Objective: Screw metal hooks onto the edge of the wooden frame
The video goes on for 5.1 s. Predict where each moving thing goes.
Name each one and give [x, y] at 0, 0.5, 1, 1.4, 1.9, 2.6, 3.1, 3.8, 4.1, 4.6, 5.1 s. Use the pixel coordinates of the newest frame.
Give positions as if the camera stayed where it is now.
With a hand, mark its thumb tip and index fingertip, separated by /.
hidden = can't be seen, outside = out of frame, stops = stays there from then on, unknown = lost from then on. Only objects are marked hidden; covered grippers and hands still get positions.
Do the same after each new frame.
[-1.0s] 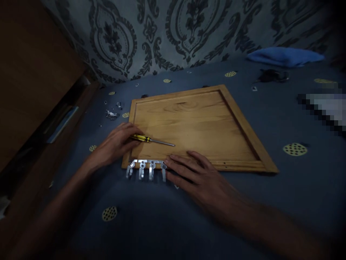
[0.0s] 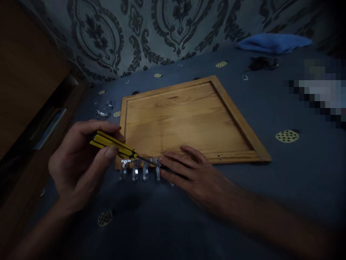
yellow and black screwdriver: [122, 150] [131, 153] [135, 152] [140, 147] [138, 148] [138, 147] [138, 145] [130, 143] [135, 146] [134, 150] [138, 150]
left hand: [121, 144]/[119, 125] [129, 151]/[129, 129] [148, 155]/[142, 138] [148, 145]/[151, 130] [140, 144]/[145, 126] [138, 145]/[146, 127] [141, 145]/[147, 124] [133, 145]/[139, 120] [138, 148]/[146, 127] [136, 153]/[144, 131] [139, 153]/[147, 132]

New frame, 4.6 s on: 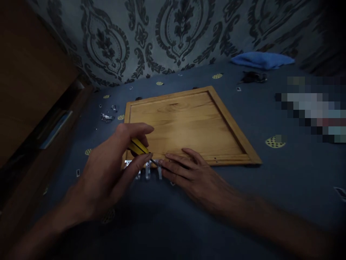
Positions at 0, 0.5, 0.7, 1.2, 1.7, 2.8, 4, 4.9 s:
yellow and black screwdriver: [142, 149] [144, 150] [146, 152] [146, 152] [146, 158] [136, 143] [146, 148] [139, 142]
left hand: [143, 153]/[151, 133] [145, 153]/[153, 135] [151, 155]/[158, 137] [153, 157]/[158, 135] [153, 159]/[159, 138] [140, 150]/[145, 121] [149, 155]/[154, 125] [145, 149]/[144, 115]

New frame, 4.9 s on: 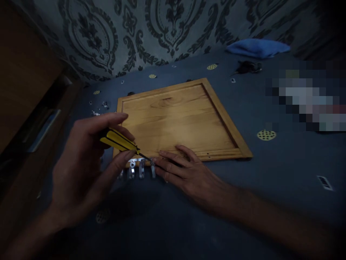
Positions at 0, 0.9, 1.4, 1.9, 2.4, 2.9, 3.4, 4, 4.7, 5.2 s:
yellow and black screwdriver: [126, 144] [136, 149] [137, 151] [137, 151] [135, 151] [136, 151] [127, 145] [135, 148] [134, 146] [126, 141]
left hand: [133, 150]/[128, 115] [139, 155]/[145, 124] [140, 156]/[145, 127] [139, 156]/[140, 131] [141, 158]/[145, 131] [141, 156]/[144, 130] [130, 152]/[128, 117] [136, 154]/[141, 129] [134, 152]/[142, 125] [130, 146]/[130, 116]

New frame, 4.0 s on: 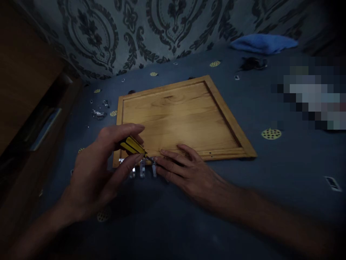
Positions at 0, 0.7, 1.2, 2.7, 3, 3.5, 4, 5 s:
yellow and black screwdriver: [135, 147] [135, 145] [127, 140] [133, 146] [135, 148] stops
left hand: [137, 153]/[142, 127] [135, 151]/[143, 123] [130, 145]/[131, 114] [135, 153]/[141, 125] [136, 154]/[142, 127] [138, 152]/[142, 130] [139, 152]/[144, 127] [135, 155]/[142, 127]

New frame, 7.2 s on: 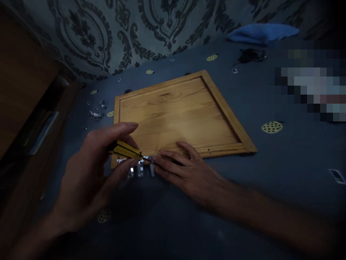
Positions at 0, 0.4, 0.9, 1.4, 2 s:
left hand: [132, 159]/[134, 124] [130, 162]/[136, 125] [131, 160]/[136, 126] [136, 161]/[145, 139] [135, 158]/[130, 129]

